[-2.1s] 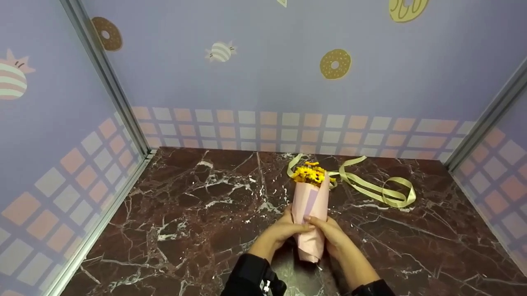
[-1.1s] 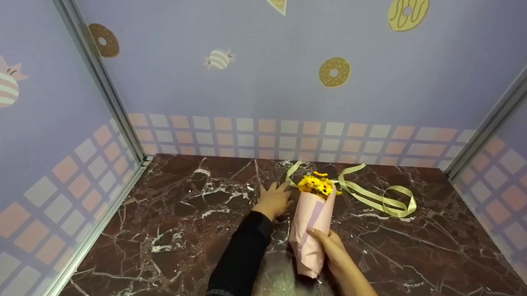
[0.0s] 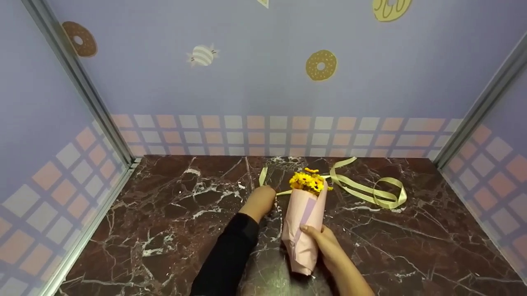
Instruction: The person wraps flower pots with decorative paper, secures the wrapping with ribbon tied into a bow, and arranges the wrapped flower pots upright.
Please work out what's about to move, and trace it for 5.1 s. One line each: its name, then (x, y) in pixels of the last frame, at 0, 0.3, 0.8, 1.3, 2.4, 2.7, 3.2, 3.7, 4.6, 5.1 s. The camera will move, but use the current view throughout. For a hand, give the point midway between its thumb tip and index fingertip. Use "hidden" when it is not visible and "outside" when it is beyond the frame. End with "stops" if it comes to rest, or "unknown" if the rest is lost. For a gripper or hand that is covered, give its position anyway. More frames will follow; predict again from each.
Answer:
yellow flowers in pink wrapping: (304, 222) (305, 222) (306, 221) (306, 221) (305, 221) (304, 221) (304, 220) (297, 214) (290, 210) (288, 209)
yellow satin ribbon: (356, 186) (355, 187) (355, 187) (354, 192) (339, 201) (336, 200) (329, 199) (320, 201) stops
left hand: (267, 199) (266, 198) (272, 201) (264, 191) (255, 209) (244, 208) (220, 211) (219, 211) (217, 211) (216, 203)
right hand: (299, 222) (300, 222) (300, 222) (300, 222) (300, 222) (300, 222) (299, 221) (290, 217) (291, 200) (284, 199)

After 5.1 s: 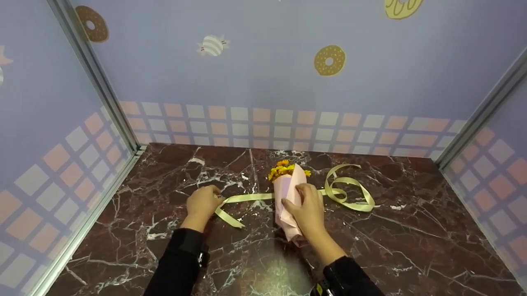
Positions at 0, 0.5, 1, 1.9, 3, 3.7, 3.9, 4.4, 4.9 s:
yellow satin ribbon: (324, 192) (319, 192) (319, 193) (320, 193) (335, 191) (328, 192) (327, 192) (329, 190) (322, 192)
left hand: (219, 192) (218, 195) (211, 210) (255, 172) (320, 168) (275, 181) (279, 186) stops
right hand: (286, 191) (281, 193) (283, 191) (285, 192) (285, 194) (287, 192) (289, 192) (301, 186) (297, 190)

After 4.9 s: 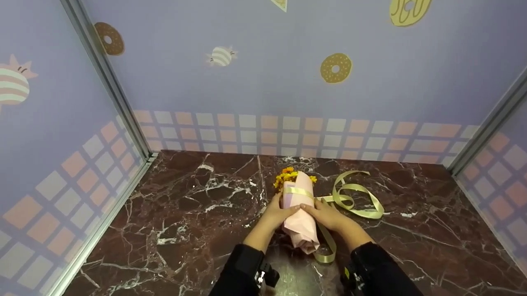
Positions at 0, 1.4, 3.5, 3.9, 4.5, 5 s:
yellow satin ribbon: (329, 198) (342, 199) (340, 202) (342, 200) (348, 200) (325, 209)
right hand: (304, 197) (308, 209) (358, 199) (319, 220) (317, 217) (314, 195)

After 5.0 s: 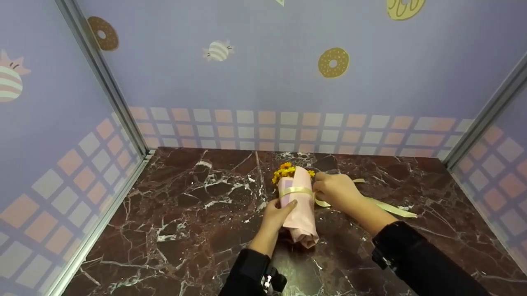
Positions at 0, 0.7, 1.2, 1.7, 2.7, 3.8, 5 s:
yellow satin ribbon: (324, 203) (325, 205) (325, 211) (328, 211) (331, 209) (324, 186) (307, 187)
left hand: (286, 197) (286, 197) (287, 200) (288, 192) (298, 183) (302, 190) (301, 189)
right hand: (313, 189) (296, 185) (296, 188) (299, 183) (300, 182) (330, 139) (301, 182)

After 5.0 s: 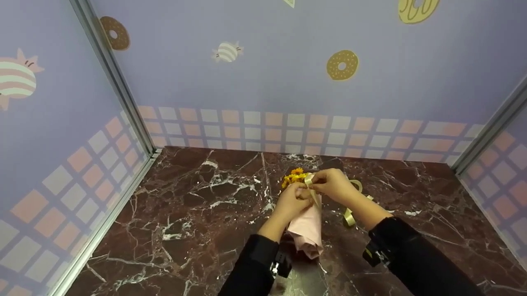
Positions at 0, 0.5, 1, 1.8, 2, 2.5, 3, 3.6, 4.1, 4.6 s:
left hand: (307, 191) (311, 195) (308, 190) (310, 191) (310, 191) (310, 195) (299, 188) (293, 183) (287, 182) (272, 188)
right hand: (307, 185) (311, 181) (312, 174) (315, 187) (315, 186) (310, 187) (319, 189) (319, 192) (322, 190) (329, 192)

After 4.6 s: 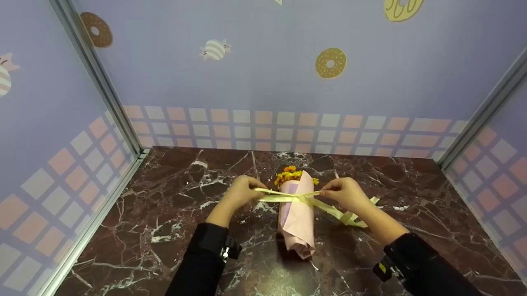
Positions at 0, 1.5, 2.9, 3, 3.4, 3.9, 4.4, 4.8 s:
yellow satin ribbon: (300, 197) (298, 200) (284, 198) (284, 198) (284, 200) (294, 198) (296, 200) (297, 202)
left hand: (263, 187) (203, 173) (197, 176) (203, 179) (243, 180) (279, 198) (279, 198) (278, 202)
right hand: (319, 190) (328, 195) (328, 196) (327, 196) (323, 202) stops

